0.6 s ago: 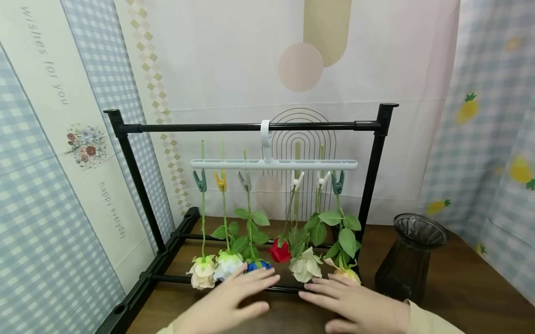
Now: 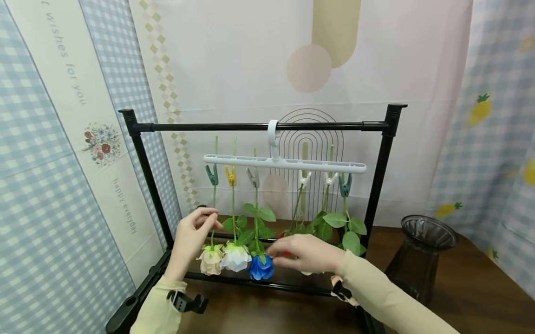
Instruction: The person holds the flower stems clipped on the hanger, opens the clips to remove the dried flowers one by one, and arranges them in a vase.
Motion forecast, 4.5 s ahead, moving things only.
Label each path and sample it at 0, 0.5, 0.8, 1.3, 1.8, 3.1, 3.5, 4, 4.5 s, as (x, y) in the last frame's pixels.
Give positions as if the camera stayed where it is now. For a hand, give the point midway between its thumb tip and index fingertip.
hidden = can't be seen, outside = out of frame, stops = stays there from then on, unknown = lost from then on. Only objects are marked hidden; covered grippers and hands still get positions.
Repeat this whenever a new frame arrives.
peach rose with bare stem: (211, 258) (211, 258) (216, 255) (221, 268) (225, 273) (191, 273) (183, 281) (167, 251) (174, 237)
teal clip: (212, 174) (212, 174) (212, 174) (215, 182) (209, 182) (197, 187) stops
left hand: (221, 213) (215, 188) (220, 189) (220, 198) (217, 203) (197, 202) (213, 214) (246, 228) (260, 245)
right hand: (271, 258) (235, 204) (227, 192) (217, 186) (211, 190) (208, 195) (235, 219) (258, 231) (273, 247)

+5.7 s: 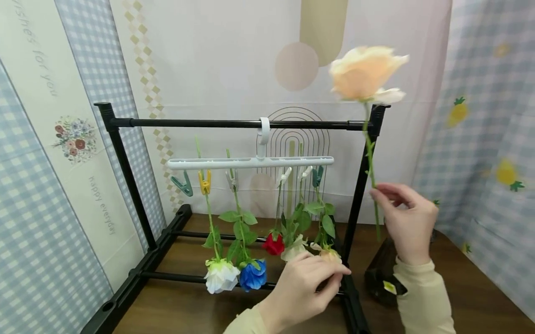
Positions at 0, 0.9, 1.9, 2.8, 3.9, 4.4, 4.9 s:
peach rose with bare stem: (366, 78) (456, 91) (424, 143) (410, 155) (386, 186) stops
left hand: (348, 273) (378, 253) (398, 246) (398, 247) (394, 248) (376, 251) (312, 222)
right hand: (374, 188) (416, 191) (402, 219) (400, 224) (404, 229) (378, 232) (329, 234)

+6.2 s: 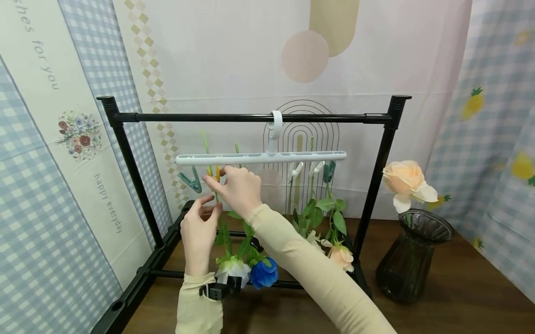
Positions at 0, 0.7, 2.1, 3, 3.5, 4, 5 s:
pale blue-white rose: (233, 271) (226, 268) (154, 244) (166, 227) (189, 198) (241, 129) (415, 64)
left hand: (219, 199) (217, 204) (211, 196) (255, 210) (289, 221) (346, 240) (398, 251)
right hand: (215, 179) (217, 182) (238, 204) (262, 207) (289, 198) (324, 177) (429, 172)

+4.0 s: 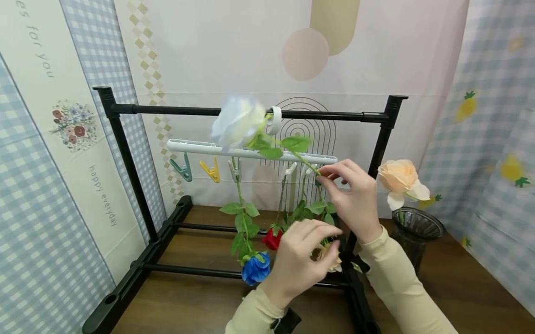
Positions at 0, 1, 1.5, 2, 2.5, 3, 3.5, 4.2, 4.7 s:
pale blue-white rose: (240, 124) (414, 66) (453, 78) (449, 100) (429, 142) (425, 163) (420, 190) (416, 200) (416, 200)
left hand: (342, 236) (391, 249) (404, 244) (399, 241) (398, 241) (397, 242) (397, 242) (393, 243) (371, 252)
right hand: (321, 175) (424, 172) (441, 182) (427, 193) (416, 216) (411, 225) (420, 220) (466, 223) (467, 229)

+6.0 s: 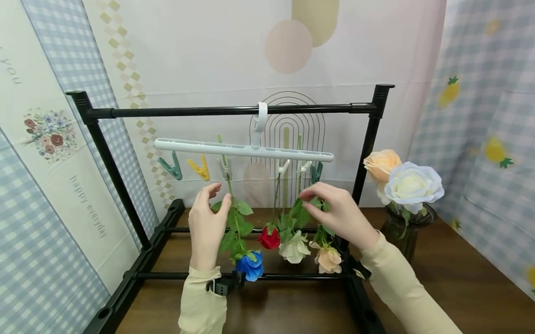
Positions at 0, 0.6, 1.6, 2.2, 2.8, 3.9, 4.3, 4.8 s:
deep blue rose: (250, 265) (250, 265) (242, 266) (229, 271) (225, 264) (164, 265) (169, 243) (191, 217)
left hand: (228, 190) (232, 189) (232, 194) (228, 195) (235, 197) (249, 230) (254, 239) (307, 252)
right hand: (303, 203) (246, 179) (230, 173) (226, 173) (266, 181) (257, 227) (268, 240) (290, 227)

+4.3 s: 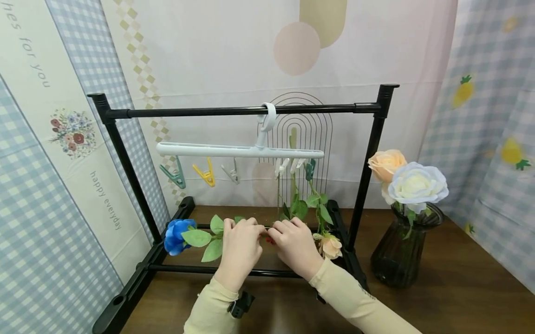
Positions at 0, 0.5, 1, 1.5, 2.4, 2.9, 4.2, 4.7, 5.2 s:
deep blue rose: (180, 237) (201, 212) (246, 190) (387, 88) (488, 62) (438, 100) (415, 157) stops
left hand: (261, 235) (311, 246) (336, 262) (372, 267) (398, 230) (402, 228) (401, 228) (374, 223) (321, 202)
right hand: (274, 236) (296, 223) (335, 222) (417, 203) (443, 178) (427, 198) (451, 196) (464, 196) (410, 205)

